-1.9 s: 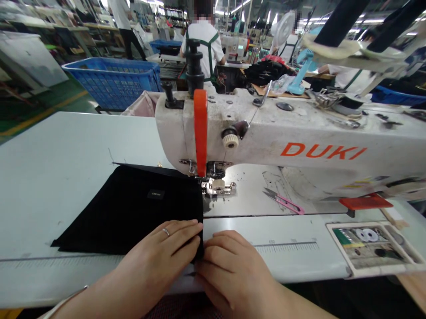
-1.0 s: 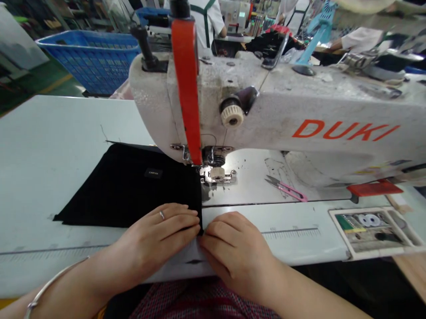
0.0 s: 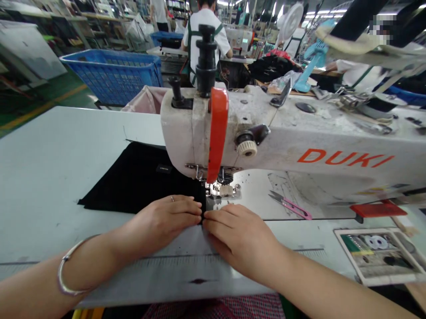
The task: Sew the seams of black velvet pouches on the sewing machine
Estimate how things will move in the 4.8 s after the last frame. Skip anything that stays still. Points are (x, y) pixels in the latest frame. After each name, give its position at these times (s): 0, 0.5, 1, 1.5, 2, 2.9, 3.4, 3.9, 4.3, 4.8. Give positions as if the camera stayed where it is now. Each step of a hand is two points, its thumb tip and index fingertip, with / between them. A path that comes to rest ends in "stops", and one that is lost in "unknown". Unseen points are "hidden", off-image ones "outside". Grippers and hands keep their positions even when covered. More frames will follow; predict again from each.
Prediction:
black velvet zipper pouch: (146, 180) (144, 160) (143, 157) (134, 258) (153, 261) (152, 261) (151, 262) stops
left hand: (192, 221)/(203, 221) (194, 190)/(202, 192) (193, 181)/(198, 182) (183, 199)/(195, 198) (191, 204)/(199, 206) outside outside outside outside outside
right hand: (210, 233)/(203, 230) (210, 209)/(205, 199) (212, 206)/(208, 203) (225, 193)/(222, 195) (207, 232)/(195, 221) outside outside outside outside outside

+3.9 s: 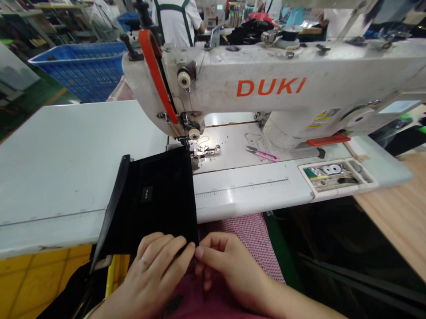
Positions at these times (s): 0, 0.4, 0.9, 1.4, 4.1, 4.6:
black velvet zipper pouch: (153, 202) (153, 202) (152, 202) (155, 187) (131, 179) (147, 199)
left hand: (178, 258)/(194, 246) (177, 251)/(193, 243) (175, 254)/(194, 246) (180, 230)/(192, 227) (173, 164)/(182, 160) (169, 175)/(187, 167)
right hand: (194, 249)/(199, 262) (193, 255)/(200, 256) (203, 255)/(201, 252) (196, 228)/(187, 228) (208, 156)/(207, 157) (198, 174)/(190, 174)

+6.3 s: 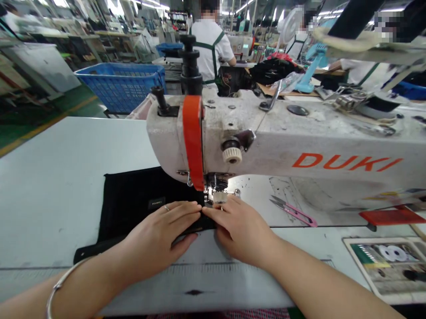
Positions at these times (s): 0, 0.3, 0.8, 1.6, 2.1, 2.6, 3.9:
black velvet zipper pouch: (150, 208) (152, 193) (154, 183) (150, 183) (149, 180) (149, 180) (90, 285)
left hand: (193, 232)/(203, 214) (195, 215)/(202, 202) (191, 211)/(197, 207) (196, 198)/(200, 200) (196, 195)/(200, 199) (196, 194)/(199, 200) outside
right hand: (220, 224)/(203, 212) (218, 219)/(208, 215) (213, 208)/(223, 217) (215, 207)/(206, 205) (215, 208)/(207, 207) (216, 208)/(206, 207) outside/(146, 304)

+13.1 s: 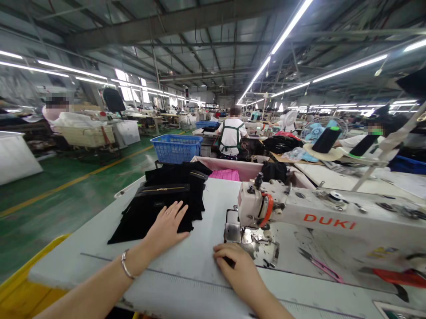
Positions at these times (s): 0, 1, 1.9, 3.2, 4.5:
black velvet zipper pouch: (154, 211) (205, 298) outside outside (207, 249)
left hand: (185, 228)/(187, 206) (212, 260)/(215, 241) (215, 309)/(217, 284) unknown
right hand: (220, 260)/(212, 259) (231, 274)/(235, 286) outside outside (243, 267)/(237, 253)

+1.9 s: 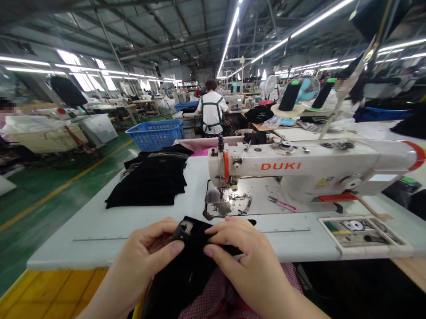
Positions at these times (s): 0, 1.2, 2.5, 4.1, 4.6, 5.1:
black velvet zipper pouch: (186, 266) (154, 271) (190, 213) (190, 214) (190, 211) hidden
right hand: (205, 245)/(205, 249) (196, 279)/(177, 270) (222, 220)/(217, 211) (228, 221)/(216, 212) (243, 203)/(239, 197) (231, 229)/(232, 225)

